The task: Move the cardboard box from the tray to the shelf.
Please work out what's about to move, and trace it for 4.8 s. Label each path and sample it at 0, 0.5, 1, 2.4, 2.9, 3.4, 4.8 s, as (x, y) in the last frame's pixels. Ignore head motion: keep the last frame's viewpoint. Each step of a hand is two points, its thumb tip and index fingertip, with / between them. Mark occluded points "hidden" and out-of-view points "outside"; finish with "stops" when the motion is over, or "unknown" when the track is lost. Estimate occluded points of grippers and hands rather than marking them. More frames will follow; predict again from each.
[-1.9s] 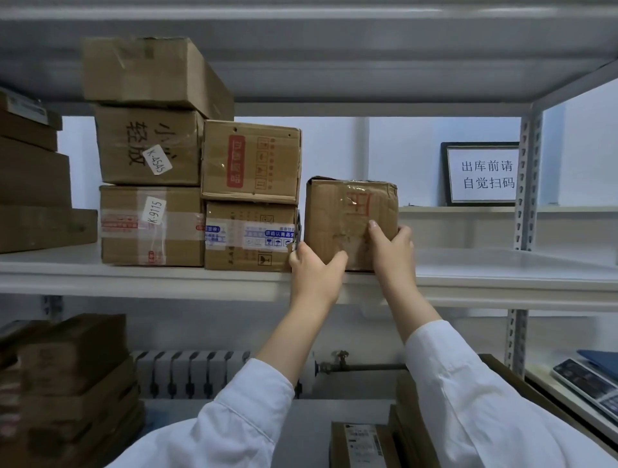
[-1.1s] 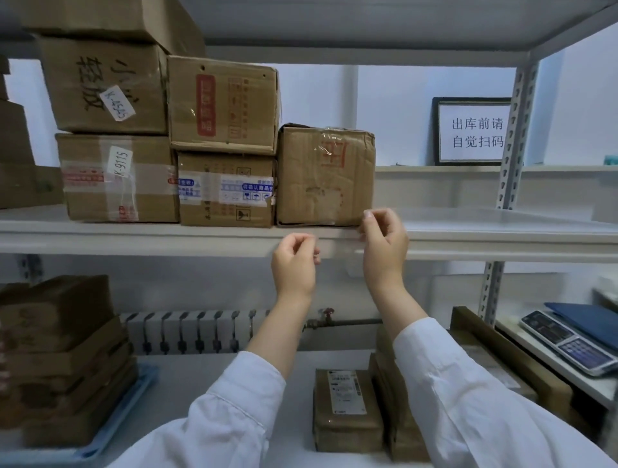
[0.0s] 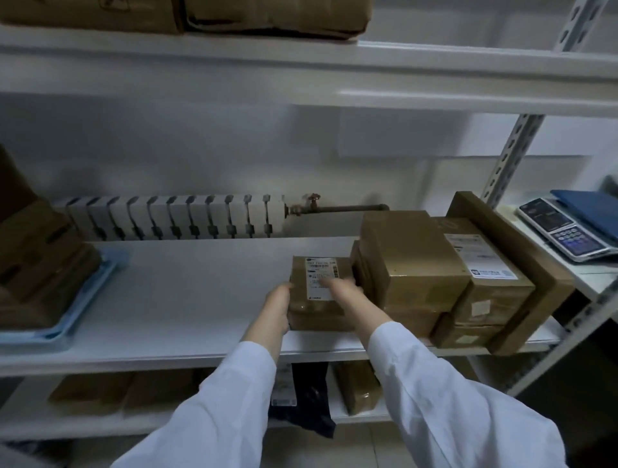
small cardboard box with white label: (321, 292) (320, 287) (338, 240) (368, 243) (90, 291) hidden hidden
plain taped cardboard box: (412, 259) (412, 259) (408, 257) (362, 262) (290, 263) (185, 229) outside
left hand: (300, 285)/(296, 292) (307, 282)/(285, 303) (308, 250)/(312, 259) (283, 236)/(288, 253) (146, 288)/(195, 283) outside/(94, 285) unknown
right hand: (314, 279)/(337, 281) (325, 276)/(347, 273) (407, 223)/(420, 214) (372, 228)/(384, 239) (279, 229)/(288, 213) (158, 207)/(173, 157) unknown

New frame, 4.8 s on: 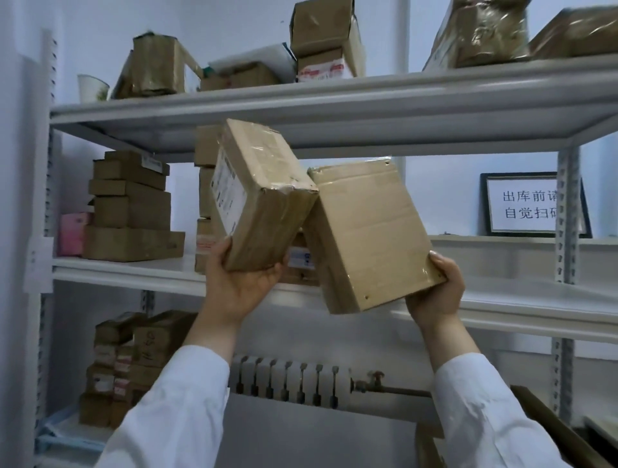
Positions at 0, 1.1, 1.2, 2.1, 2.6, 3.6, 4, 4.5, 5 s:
small cardboard box with white label: (261, 195) (303, 150) (305, 152) (300, 152) (299, 152) stops
plain taped cardboard box: (372, 235) (388, 193) (385, 192) (373, 186) (372, 188) stops
left hand: (240, 234)/(261, 224) (264, 117)/(269, 149) (268, 113)/(271, 148) (270, 145)/(253, 161) (274, 155)/(269, 182) (277, 161)/(261, 172) (282, 183)/(271, 179) (306, 241)/(310, 240) (350, 302)/(357, 303)
right hand: (429, 255)/(412, 254) (424, 172)/(416, 183) (420, 165)/(411, 179) (388, 175)/(404, 182) (387, 190)/(397, 186) (386, 202)/(388, 206) (386, 214)/(401, 211) (387, 267)/(388, 265) (407, 320)/(401, 324)

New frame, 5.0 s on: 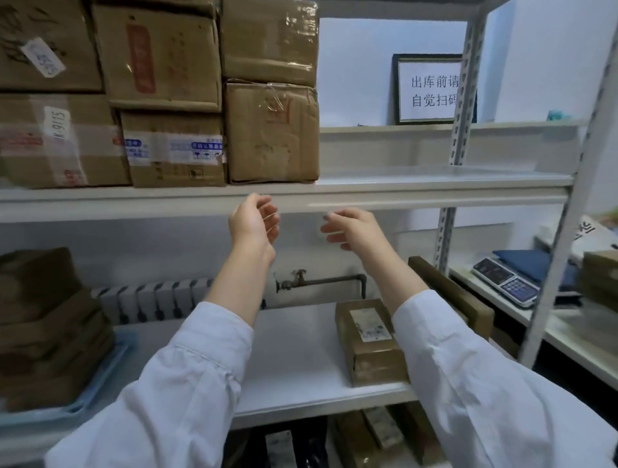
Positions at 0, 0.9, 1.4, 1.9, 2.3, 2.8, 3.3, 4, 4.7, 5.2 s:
medium taped cardboard box with label: (371, 340) (371, 340) (370, 341) (358, 340) (348, 299) (361, 300) (355, 244) (348, 186) (366, 144) (373, 152)
left hand: (264, 202)/(271, 200) (345, 307)/(353, 306) (377, 335)/(376, 348) (363, 330)/(344, 346) (343, 296)/(340, 308) (324, 263)/(334, 296) (318, 225)/(321, 266) (315, 173)/(310, 185) (372, 136)/(331, 122) (360, 156)/(326, 146)
right hand: (329, 212)/(323, 219) (371, 310)/(372, 305) (371, 327)/(386, 321) (366, 317)/(374, 316) (376, 280)/(385, 280) (405, 239)/(415, 243) (428, 200)/(426, 214) (422, 133)/(421, 158) (430, 105)/(402, 134) (398, 153)/(400, 145)

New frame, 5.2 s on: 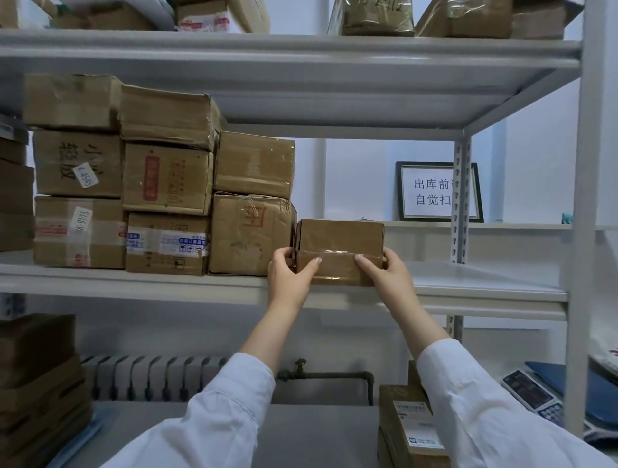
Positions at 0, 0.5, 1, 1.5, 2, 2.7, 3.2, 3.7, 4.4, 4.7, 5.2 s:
long cardboard box with logo and shipping label: (412, 427) (412, 427) (412, 427) (412, 427) (413, 434) (403, 428) (366, 421) (352, 425) (344, 446) (333, 457) (321, 444)
slim cardboard box with yellowish sticker: outside outside outside outside outside outside outside outside outside outside (374, 465)
left hand: (318, 257)/(293, 245) (302, 264)/(284, 263) (305, 274)/(290, 273) (343, 332)/(343, 331) (390, 417)/(391, 420) (401, 427)/(403, 450) (356, 422)/(361, 441) (340, 428)/(349, 449) (325, 446)/outside (314, 456)/outside (302, 450)/outside
right hand: (357, 257)/(362, 249) (353, 269)/(357, 252) (366, 275)/(370, 261) (369, 344)/(370, 341) (389, 408)/(415, 399) (406, 406)/(415, 409) outside outside outside outside (363, 465)/outside

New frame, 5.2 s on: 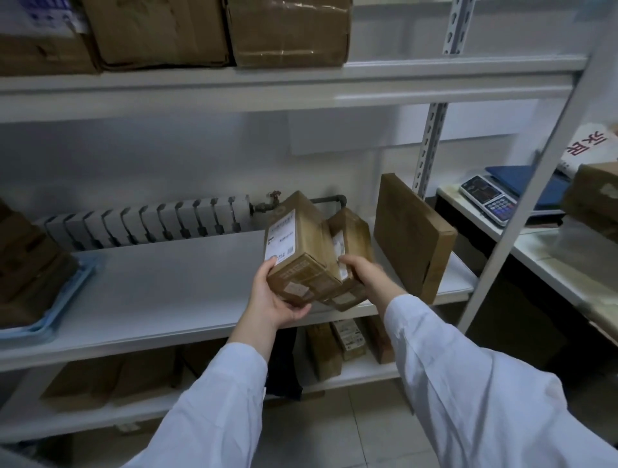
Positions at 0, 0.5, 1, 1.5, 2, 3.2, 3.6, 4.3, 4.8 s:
long cardboard box with logo and shipping label: (299, 249) (227, 261) (169, 234) (125, 26) outside outside outside outside outside
slim cardboard box with yellowish sticker: (349, 259) (300, 221) (268, 169) (290, 33) outside outside outside outside outside
left hand: (282, 256)/(299, 268) (243, 323)/(266, 285) (238, 326)/(245, 263) (205, 172)/(227, 119) outside outside outside outside outside
right hand: (339, 260)/(352, 271) (297, 248)/(332, 220) (288, 206)/(279, 159) (303, 111)/(298, 65) outside outside outside outside outside

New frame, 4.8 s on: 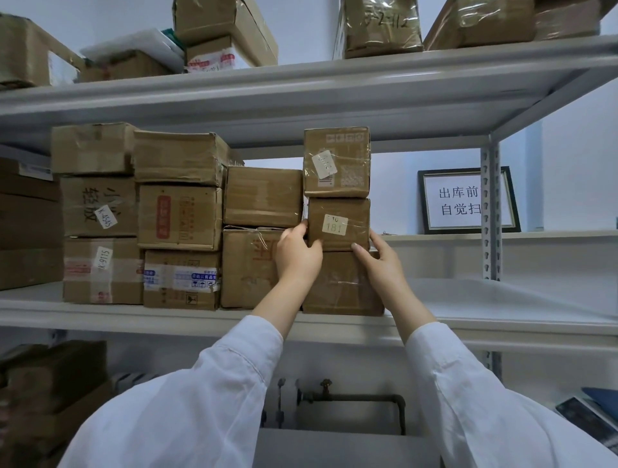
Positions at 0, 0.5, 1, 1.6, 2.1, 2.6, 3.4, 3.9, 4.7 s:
large flat cardboard box: outside outside outside outside outside outside outside outside (474, 381)
left hand: (317, 236)/(305, 217) (327, 240)/(307, 217) (330, 247)/(307, 223) (309, 294)/(308, 283) (367, 373)/(373, 371) outside (461, 467)/(440, 444) (337, 406)/(341, 399) (329, 325)/(329, 324)
right hand: (353, 244)/(357, 227) (357, 244)/(362, 226) (362, 245)/(382, 230) (392, 297)/(386, 297) (436, 386)/(436, 381) outside/(529, 444) (475, 413)/(470, 431) (465, 399)/(512, 411) (446, 337)/(467, 305)

